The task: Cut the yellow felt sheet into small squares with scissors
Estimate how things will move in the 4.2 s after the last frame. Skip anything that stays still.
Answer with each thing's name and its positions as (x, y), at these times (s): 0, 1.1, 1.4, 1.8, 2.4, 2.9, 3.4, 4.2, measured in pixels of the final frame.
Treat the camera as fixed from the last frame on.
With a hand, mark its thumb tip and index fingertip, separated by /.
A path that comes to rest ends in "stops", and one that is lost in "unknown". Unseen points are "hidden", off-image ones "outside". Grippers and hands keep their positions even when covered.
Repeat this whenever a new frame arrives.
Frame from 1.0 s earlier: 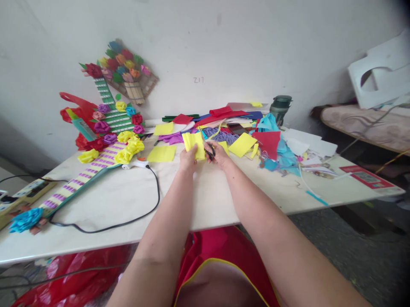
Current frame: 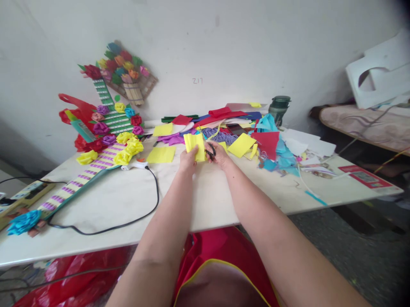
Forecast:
black-handled scissors: (209, 150) (212, 143) (217, 143) (222, 149) (227, 152) (231, 155) stops
folded yellow felt stack: (194, 146) (186, 144) (183, 144) (182, 144) (191, 143) (197, 146) stops
left hand: (198, 146)/(197, 148) (191, 143)/(190, 145) (187, 141)/(186, 144) (187, 142)/(186, 144) (195, 142)/(194, 142) (200, 146)/(197, 146) (190, 151)/(190, 147) (195, 143)/(194, 147)
right hand: (203, 143)/(205, 145) (210, 136)/(209, 143) (210, 141)/(213, 143) (220, 148)/(225, 149) (211, 142)/(211, 149) (206, 147)/(207, 151) (210, 143)/(208, 146) (214, 141)/(212, 141)

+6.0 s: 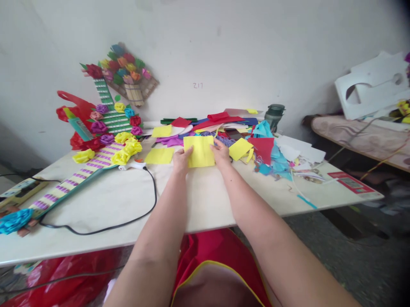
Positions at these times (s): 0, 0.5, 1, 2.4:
left hand: (194, 147)/(192, 149) (194, 147)/(193, 149) (194, 147)/(193, 150) (190, 145)/(186, 156)
right hand: (210, 145)/(212, 138) (211, 144)/(212, 138) (213, 145)/(213, 143) (216, 143)/(217, 146)

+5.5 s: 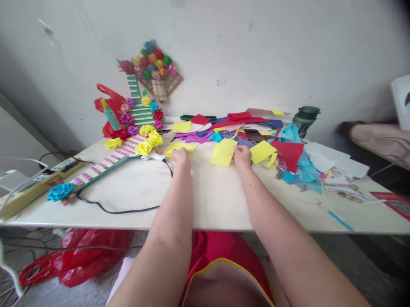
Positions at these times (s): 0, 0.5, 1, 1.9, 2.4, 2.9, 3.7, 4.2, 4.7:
yellow felt square: (224, 153) (224, 153) (224, 153) (241, 149) (244, 148) (241, 148) (227, 164) (228, 177) (228, 177)
long yellow felt strip: hidden hidden hidden (221, 152) (225, 153) (215, 148) (209, 151) (205, 152) (213, 153)
right hand: (235, 147)/(234, 147) (234, 147)/(233, 147) (235, 147)/(234, 148) (251, 144)/(250, 143) (251, 144)/(250, 143) (246, 142)/(243, 141) (222, 151)/(223, 151) (224, 158)/(227, 156) (234, 158)/(235, 154)

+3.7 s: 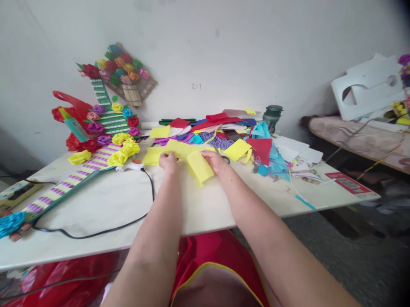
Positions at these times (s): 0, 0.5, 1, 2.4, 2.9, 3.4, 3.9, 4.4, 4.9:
black-handled scissors: (224, 158) (224, 158) hidden (238, 156) (238, 160) stops
yellow felt square: (200, 167) (202, 180) stops
long yellow felt strip: (189, 154) (185, 156) (194, 156) (196, 156) (194, 157) (199, 156) (203, 153) stops
right hand: (201, 154)/(202, 153) (204, 160)/(207, 158) (215, 159)/(215, 155) (227, 155)/(229, 154) (213, 161)/(216, 157) (225, 149)/(223, 150) (230, 147)/(234, 141) (204, 167)/(211, 165) (209, 169)/(210, 168)

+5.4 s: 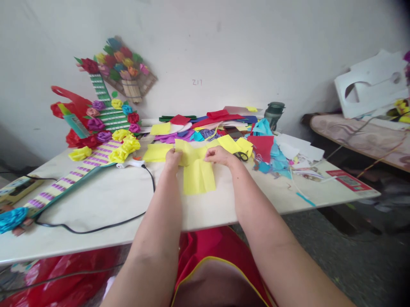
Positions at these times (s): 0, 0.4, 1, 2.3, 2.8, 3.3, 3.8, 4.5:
yellow felt square: (199, 177) (196, 172) (193, 161) stops
long yellow felt strip: (204, 148) (205, 146) (217, 148) stops
left hand: (183, 153)/(182, 151) (182, 154)/(181, 153) (179, 154)/(179, 151) (180, 152)/(180, 151) (182, 153)/(184, 150) (182, 151)/(183, 150) (183, 144)/(188, 149) (192, 153)/(190, 150)
right hand: (205, 160)/(207, 160) (203, 158)/(199, 155) (197, 152)/(196, 149) (197, 154)/(197, 150) (196, 147)/(198, 143) (196, 149)/(197, 146) (197, 150)/(194, 147) (198, 149)/(193, 145)

